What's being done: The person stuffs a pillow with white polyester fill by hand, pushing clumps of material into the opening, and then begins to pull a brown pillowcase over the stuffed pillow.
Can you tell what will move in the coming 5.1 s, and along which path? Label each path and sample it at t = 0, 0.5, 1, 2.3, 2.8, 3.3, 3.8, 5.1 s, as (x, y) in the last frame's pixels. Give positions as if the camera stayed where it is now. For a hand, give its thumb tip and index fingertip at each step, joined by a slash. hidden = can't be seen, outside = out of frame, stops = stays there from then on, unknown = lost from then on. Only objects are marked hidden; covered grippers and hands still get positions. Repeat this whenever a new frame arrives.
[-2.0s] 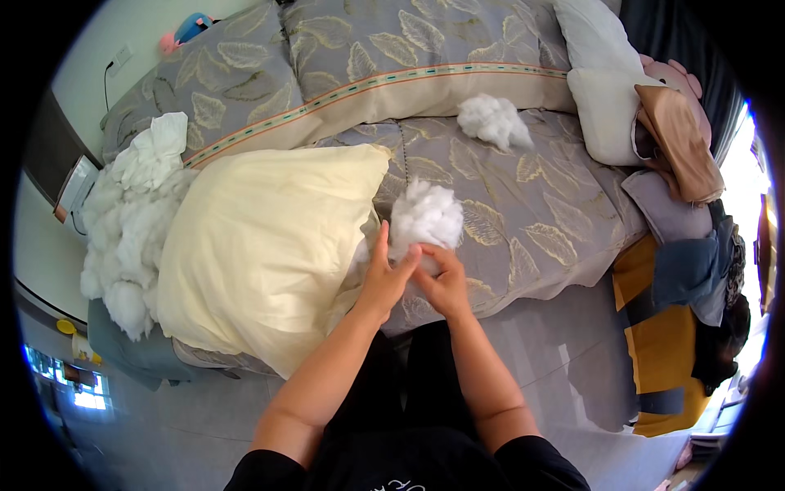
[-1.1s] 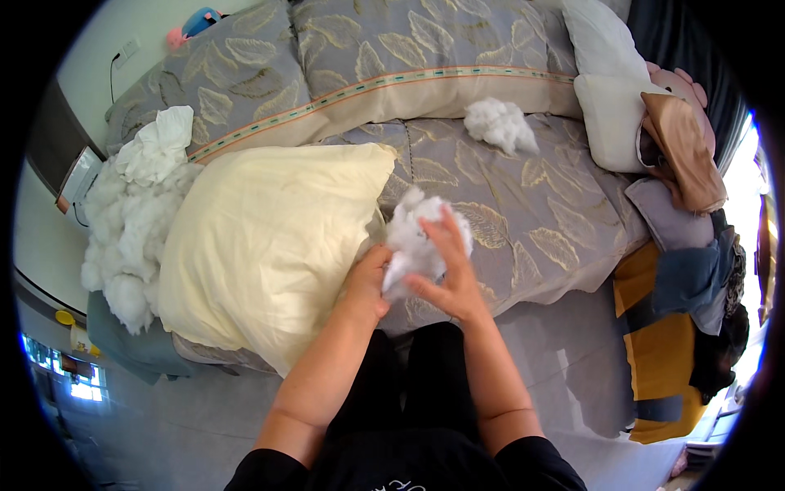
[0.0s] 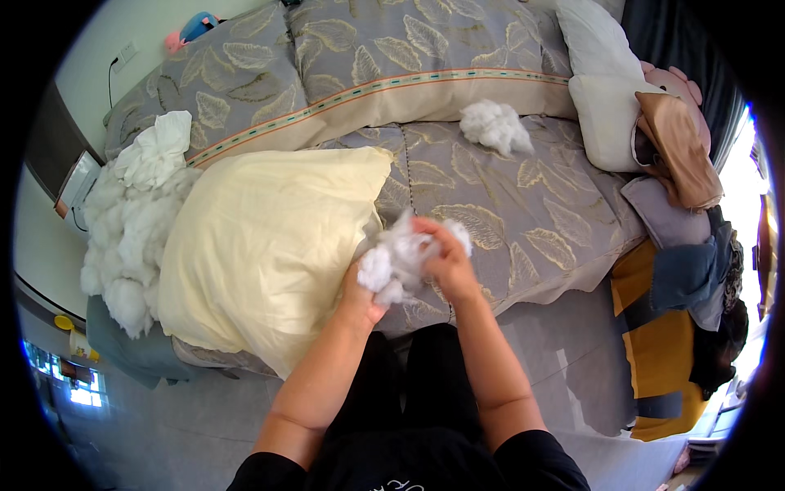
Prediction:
clump of white polyester fill: (407, 258) (423, 243) (435, 240) (431, 245) (451, 264) (437, 254) (407, 272) (415, 252)
left hand: (381, 245)/(396, 242) (368, 241)/(386, 240) (391, 250)/(397, 251) (404, 264)/(401, 241) (425, 273)/(448, 252) (369, 266)/(371, 238) (340, 268)/(346, 260) (408, 262)/(393, 229)
right hand: (424, 265)/(415, 227) (435, 254)/(435, 232) (451, 243)/(454, 227) (433, 256)/(428, 230) (460, 262)/(453, 246) (451, 252)/(437, 233) (319, 304)/(304, 280) (430, 272)/(421, 263)

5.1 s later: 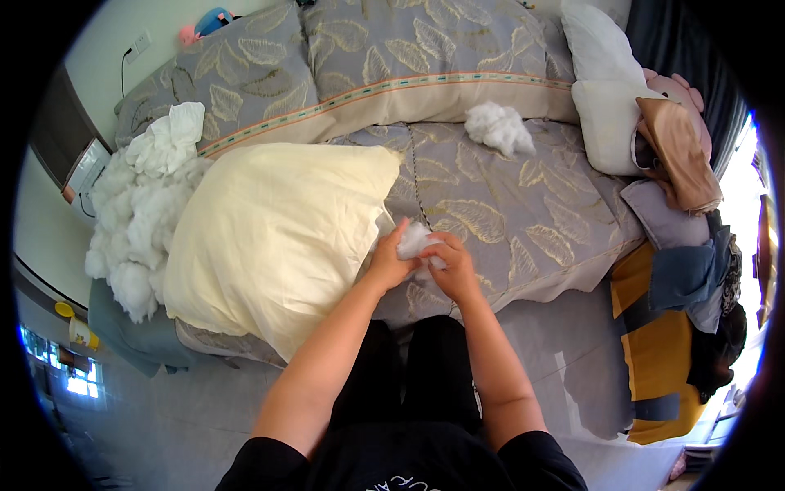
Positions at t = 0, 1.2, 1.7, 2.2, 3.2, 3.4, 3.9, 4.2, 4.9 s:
clump of white polyester fill: (418, 243) (432, 264) (407, 264) (404, 263) (403, 269) (399, 272) (393, 273) (423, 269) (387, 258)
left hand: (412, 254)/(398, 223) (411, 281)/(406, 266) (403, 273)/(394, 254) (390, 276)/(386, 258) (372, 284)/(369, 277) (383, 289)/(383, 285) (376, 278)/(374, 267) (376, 281)/(371, 273) (389, 270)/(389, 255)
right hand: (433, 263)/(424, 254) (452, 270)/(442, 250) (416, 291)/(410, 253) (441, 261)/(445, 241) (427, 275)/(434, 265) (401, 289)/(408, 277) (407, 295)/(415, 272) (424, 279)/(430, 266) (382, 297)/(375, 271)

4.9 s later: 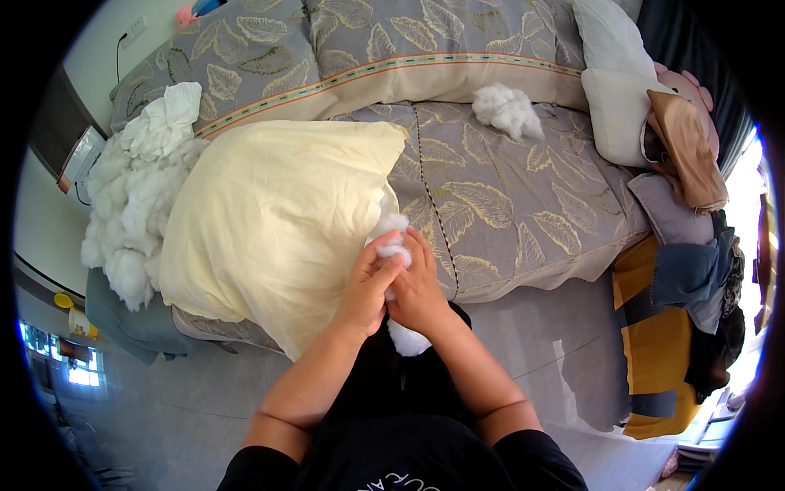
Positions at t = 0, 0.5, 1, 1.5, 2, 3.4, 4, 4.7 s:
clump of white polyester fill: (392, 241) (409, 261) (408, 270) (405, 251) (398, 242) (411, 269) (407, 270) (399, 263)
left hand: (394, 254)/(394, 238) (398, 257)/(403, 248) (386, 254)/(392, 255) (386, 244)/(393, 255) (396, 248)/(393, 234) (366, 238)/(383, 255) (383, 243)/(394, 254) (373, 262)/(377, 245)
right hand: (385, 282)/(379, 255) (404, 257)/(405, 224) (404, 260)/(408, 256) (401, 255)/(413, 248) (428, 257)/(403, 226) (424, 256)/(437, 265) (401, 276)/(410, 274) (409, 262)/(410, 247)

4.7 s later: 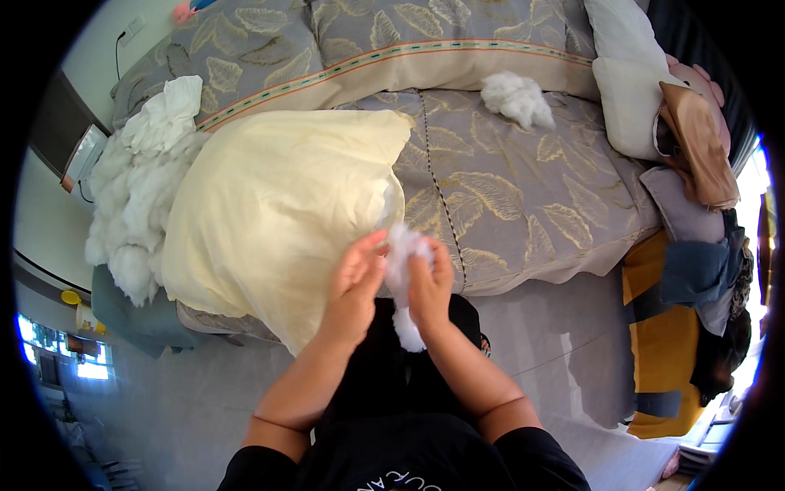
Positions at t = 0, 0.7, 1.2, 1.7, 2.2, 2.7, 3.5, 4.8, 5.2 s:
clump of white polyester fill: (404, 257) (373, 229) hidden hidden hidden hidden hidden hidden hidden
small clump of white polyester fill: (410, 331) (410, 331) (410, 331) (410, 331) (410, 331) (410, 331) (411, 284) (412, 285) (413, 261)
left hand: (375, 258)/(380, 240) (351, 236)/(344, 204) (345, 226)/(343, 223) (350, 229)/(344, 220) (358, 269)/(359, 236) (349, 270)/(359, 236) (419, 291)/(404, 264) (390, 247)/(395, 240) (378, 241)/(385, 244)
right hand: (413, 256)/(415, 241) (367, 244)/(370, 224) (347, 309)/(345, 310) (340, 326)/(340, 316) (382, 280)/(380, 273) (388, 279)/(394, 264) (428, 291)/(432, 273) (414, 272)/(422, 250) (463, 247)/(446, 255)

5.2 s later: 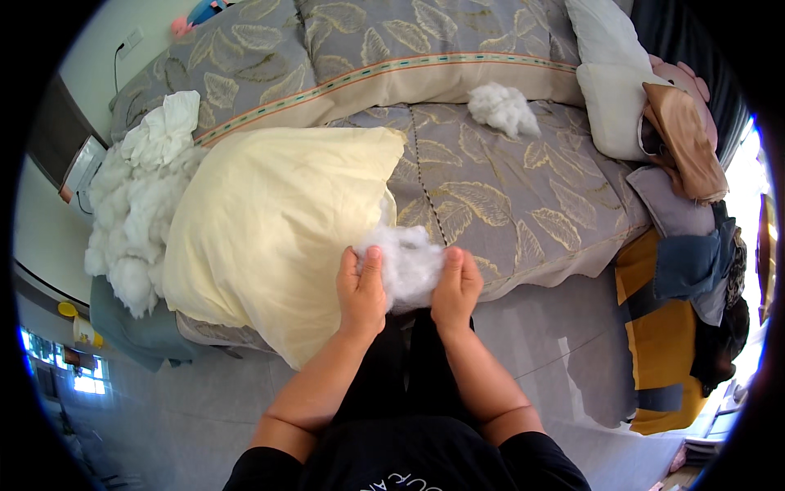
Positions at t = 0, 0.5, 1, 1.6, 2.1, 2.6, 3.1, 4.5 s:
small clump of white polyester fill: (405, 265) (422, 258) (406, 246) (412, 254) (432, 263) (440, 266) (427, 272) (339, 260)
left hand: (372, 248)/(378, 251) (393, 258)/(398, 266) (375, 242)/(384, 246) (369, 237)/(376, 246) (361, 239)/(370, 271) (354, 232)/(357, 259) (380, 241)/(369, 240) (316, 253)/(307, 222)
right hand: (452, 251)/(436, 260) (415, 262)/(419, 275) (406, 270)/(420, 245) (408, 286)/(422, 253) (435, 267)/(449, 243) (444, 264)/(456, 244) (437, 269)/(451, 250) (333, 293)/(324, 271)

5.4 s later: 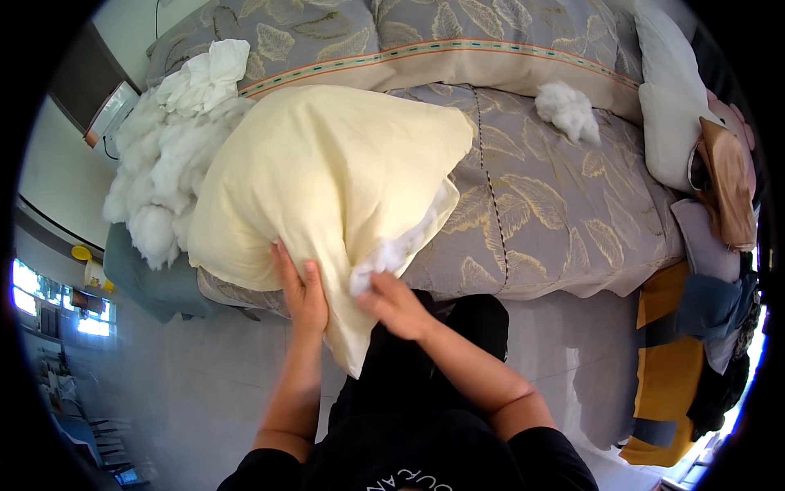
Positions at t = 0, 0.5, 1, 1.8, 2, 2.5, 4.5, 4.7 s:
small clump of white polyester fill: (380, 263) (430, 248) (398, 264) (387, 264) (390, 258) (375, 278) hidden hidden
left hand: (307, 261)/(280, 238) (313, 239)/(291, 214) (369, 251)/(346, 208) (388, 232)/(374, 235) (377, 234)/(367, 237) (402, 226)/(387, 231) (387, 265)/(370, 224) (390, 303)/(372, 253)
right hand: (365, 302)/(363, 285) (392, 283)/(427, 252) (365, 287)/(364, 270) (366, 278)/(357, 271) (392, 272)/(385, 258) (358, 276)/(335, 270) (397, 245)/(405, 215) (399, 255)/(406, 235)

